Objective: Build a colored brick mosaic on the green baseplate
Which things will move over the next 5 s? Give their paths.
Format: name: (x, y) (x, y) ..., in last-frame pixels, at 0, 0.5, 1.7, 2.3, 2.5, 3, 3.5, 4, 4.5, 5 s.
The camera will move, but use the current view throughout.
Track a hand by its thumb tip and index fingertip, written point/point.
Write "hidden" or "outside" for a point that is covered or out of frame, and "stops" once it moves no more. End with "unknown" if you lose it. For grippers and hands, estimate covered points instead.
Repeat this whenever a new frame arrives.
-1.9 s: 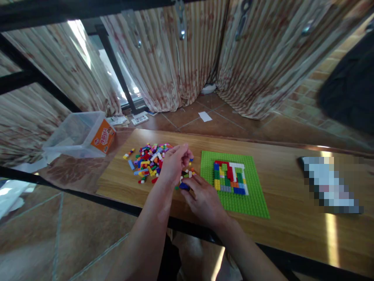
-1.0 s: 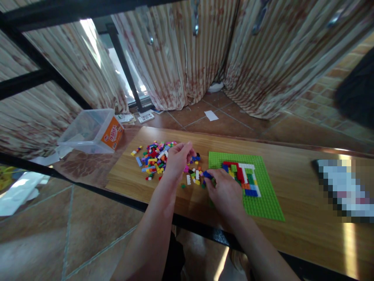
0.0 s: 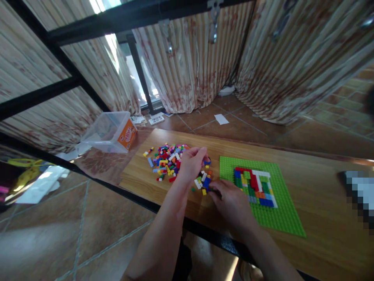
orange, yellow and blue brick cluster: hidden hidden hidden hidden hidden (182, 161) (217, 169) (231, 180) (231, 182) (225, 183)
green brick: hidden hidden hidden hidden hidden hidden (234, 168) (227, 168) (229, 167) (226, 168)
left hand: (207, 147)/(208, 159) (183, 149)/(184, 146) (165, 170)/(162, 169) (163, 166)/(160, 164) (164, 164)/(161, 163) (177, 161)/(175, 159) (209, 165)/(211, 159) (237, 181)/(231, 175) (236, 175)/(230, 172) (232, 175)/(228, 173)
right hand: (212, 190)/(208, 190) (210, 185)/(207, 184) (212, 187)/(208, 187) (210, 187)/(206, 189) (209, 187)/(205, 189) (211, 184)/(207, 180) (230, 174)/(229, 161) (234, 171)/(234, 165) (235, 172)/(235, 170) (230, 172)/(227, 170)

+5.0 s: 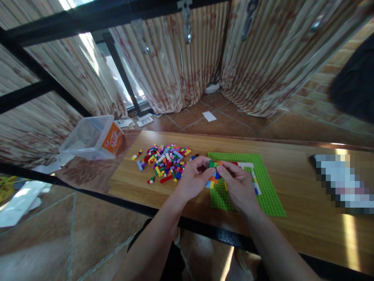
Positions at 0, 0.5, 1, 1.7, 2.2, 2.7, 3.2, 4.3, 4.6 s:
orange, yellow and blue brick cluster: (213, 179) (209, 179) (212, 177) (209, 174) (196, 166) (206, 172) (191, 166) (179, 160) (186, 165)
green brick: (212, 164) (210, 164) (197, 159) hidden hidden hidden hidden hidden hidden
blue square brick: (218, 176) (216, 175) (217, 171) (212, 170) (201, 162) (212, 166) (211, 168) (202, 174) (194, 177)
left hand: (218, 170)/(215, 169) (216, 169)/(213, 168) (200, 164)/(201, 167) (214, 179)/(209, 182) (200, 170)/(199, 169) (210, 173)/(208, 178) (198, 162)/(195, 168) (188, 161)/(183, 160) (189, 153)/(191, 161)
right hand: (216, 167)/(214, 166) (215, 167)/(213, 165) (220, 163)/(217, 165) (219, 162)/(216, 165) (199, 181)/(197, 172) (209, 169)/(209, 169) (210, 168)/(209, 169) (201, 177)/(200, 172) (200, 177)/(198, 172)

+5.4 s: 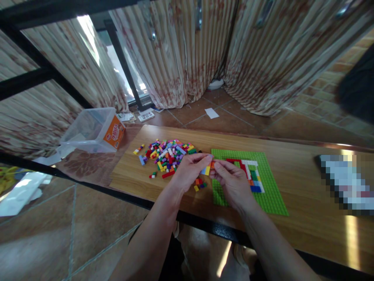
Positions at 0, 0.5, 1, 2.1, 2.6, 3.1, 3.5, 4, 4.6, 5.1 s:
orange, yellow and blue brick cluster: (208, 169) (210, 175) (213, 175) (214, 167) (214, 168) (211, 167) (213, 170) (208, 165) (211, 166) (213, 167)
handful of small orange and yellow bricks: hidden (222, 177) hidden (223, 174) (222, 177) (221, 176) (221, 178) (219, 178) (213, 179) (214, 181)
left hand: (214, 157)/(216, 158) (220, 169)/(216, 160) (219, 171)/(217, 164) (215, 161)/(213, 166) (214, 163)/(213, 167) (211, 161)/(211, 165) (214, 164)/(212, 169) (210, 158)/(209, 164) (211, 161)/(211, 164) (213, 163)/(213, 165)
right hand: (215, 164)/(212, 163) (215, 162)/(214, 166) (216, 161)/(215, 167) (223, 161)/(219, 159) (215, 162)/(213, 167) (218, 163)/(217, 164) (215, 162)/(214, 168) (217, 160)/(216, 166) (213, 162)/(211, 170) (214, 164)/(212, 170)

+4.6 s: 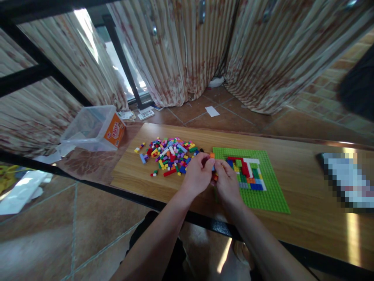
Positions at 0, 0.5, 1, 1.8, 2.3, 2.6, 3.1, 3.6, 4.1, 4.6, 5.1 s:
small orange brick: (212, 156) (214, 158) (186, 155) hidden hidden hidden hidden hidden hidden hidden hidden
handful of small orange and yellow bricks: (215, 177) (216, 179) (220, 176) (223, 174) (223, 175) (223, 176) (221, 174) (219, 173) (219, 177) (215, 172) (183, 158)
left hand: (213, 159)/(213, 163) (215, 161)/(215, 163) (187, 157)/(185, 160) (217, 167)/(217, 162) (216, 165)/(213, 165) (216, 165)/(215, 162) (217, 171)/(222, 169) (219, 166)/(220, 168) (215, 163)/(215, 163) (187, 159)/(189, 161) (175, 166)/(179, 167)
right hand: (215, 160)/(213, 169) (216, 163)/(214, 168) (218, 159)/(218, 169) (220, 163)/(220, 164) (214, 161)/(213, 165) (217, 159)/(217, 166) (212, 160)/(211, 167) (219, 158)/(217, 168) (213, 163)/(213, 166) (209, 157)/(209, 158) (179, 156)/(176, 157)

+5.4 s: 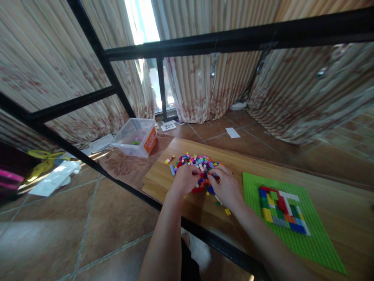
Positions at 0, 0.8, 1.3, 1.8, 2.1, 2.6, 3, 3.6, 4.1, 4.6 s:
small light blue brick: hidden (204, 165) (230, 170) (325, 197) (308, 203) (309, 207) (296, 204) (293, 203) (292, 203) hidden
left hand: (199, 178)/(204, 180) (194, 167)/(196, 169) (209, 168)/(210, 174) (206, 168)/(200, 170) (228, 166)/(225, 169) (266, 193)/(263, 194) (268, 199)/(267, 198) (269, 201)/(265, 194) (269, 203)/(267, 196) (270, 203)/(268, 197)
right hand: (210, 175)/(207, 175) (205, 167)/(200, 165) (228, 173)/(223, 168) (324, 199)/(321, 196) (309, 206)/(303, 202) (312, 211)/(303, 207) (301, 208)/(292, 204) (299, 206)/(292, 201) (299, 205)/(288, 198) (298, 205)/(286, 195)

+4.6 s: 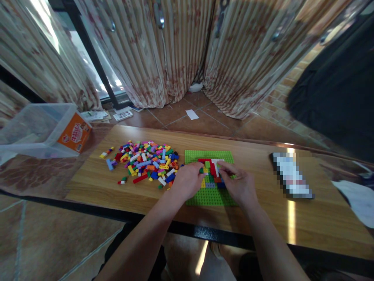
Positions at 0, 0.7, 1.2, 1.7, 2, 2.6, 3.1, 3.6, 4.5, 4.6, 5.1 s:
small dark blue brick: hidden hidden hidden hidden (182, 170) (191, 164) (200, 167) (206, 170) (213, 171) stops
left hand: (204, 175)/(204, 170) (203, 175)/(205, 168) (203, 174)/(207, 168) (193, 164)/(198, 161) (177, 170)/(184, 162) (190, 169)/(199, 158) (200, 172)/(207, 158) (210, 177)/(209, 170) (211, 168)/(211, 170) stops
right hand: (222, 170)/(216, 164) (222, 168)/(219, 164) (230, 165)/(228, 161) (231, 164)/(231, 161) (231, 163)/(230, 162) (237, 162)/(234, 160) (236, 162)/(230, 160) (235, 162)/(230, 160) (218, 172)/(213, 171) stops

